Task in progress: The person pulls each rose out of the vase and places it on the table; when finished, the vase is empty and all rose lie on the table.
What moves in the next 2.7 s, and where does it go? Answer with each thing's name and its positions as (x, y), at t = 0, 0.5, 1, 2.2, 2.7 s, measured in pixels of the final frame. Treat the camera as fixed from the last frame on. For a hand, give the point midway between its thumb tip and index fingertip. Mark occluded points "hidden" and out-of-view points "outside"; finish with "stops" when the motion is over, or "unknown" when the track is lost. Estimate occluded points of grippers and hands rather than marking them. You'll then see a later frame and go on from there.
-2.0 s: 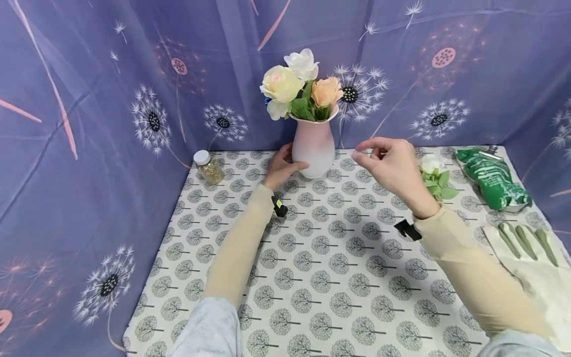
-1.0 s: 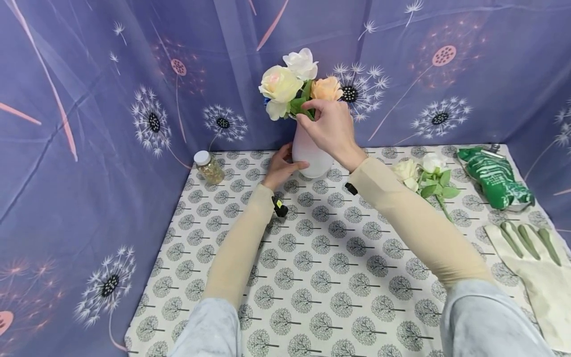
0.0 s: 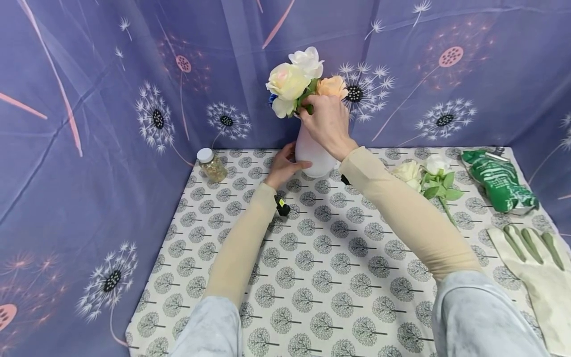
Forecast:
cream yellow rose: (289, 87) (298, 79) (306, 69) (327, 39) (335, 24)
right hand: (304, 107) (307, 101) (314, 92) (331, 69) (334, 51)

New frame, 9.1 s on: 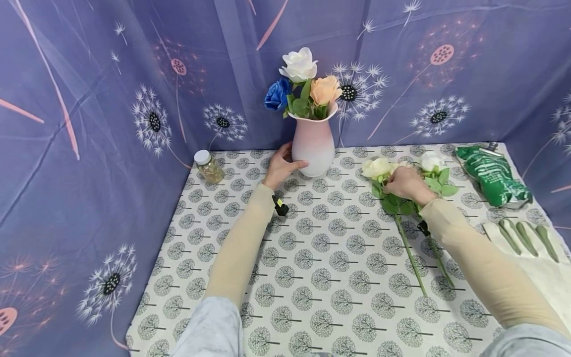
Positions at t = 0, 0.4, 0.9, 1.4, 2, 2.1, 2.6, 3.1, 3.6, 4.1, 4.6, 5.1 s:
right hand: (392, 191) (388, 195) (388, 187) (391, 181) (380, 166) (378, 163) (368, 147) (349, 124) (332, 108) (332, 108) (325, 102) (323, 99)

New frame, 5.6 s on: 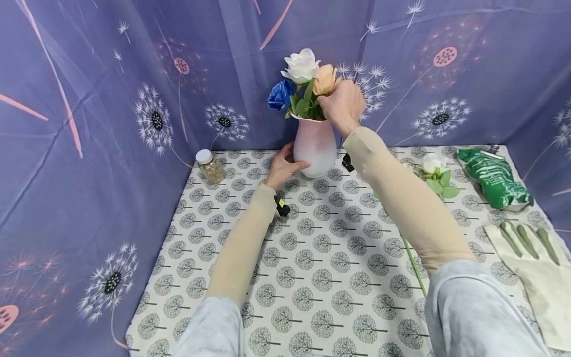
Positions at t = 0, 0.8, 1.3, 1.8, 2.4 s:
peach rose: (324, 83) (333, 77) (335, 71) (337, 63) hidden
right hand: (327, 99) (333, 96) (338, 89) (340, 79) unknown

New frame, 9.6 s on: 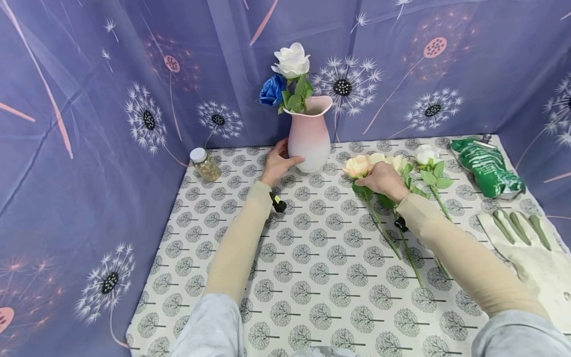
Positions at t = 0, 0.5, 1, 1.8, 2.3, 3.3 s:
right hand: (366, 186) (367, 182) (366, 164) (345, 131) (328, 106) unknown

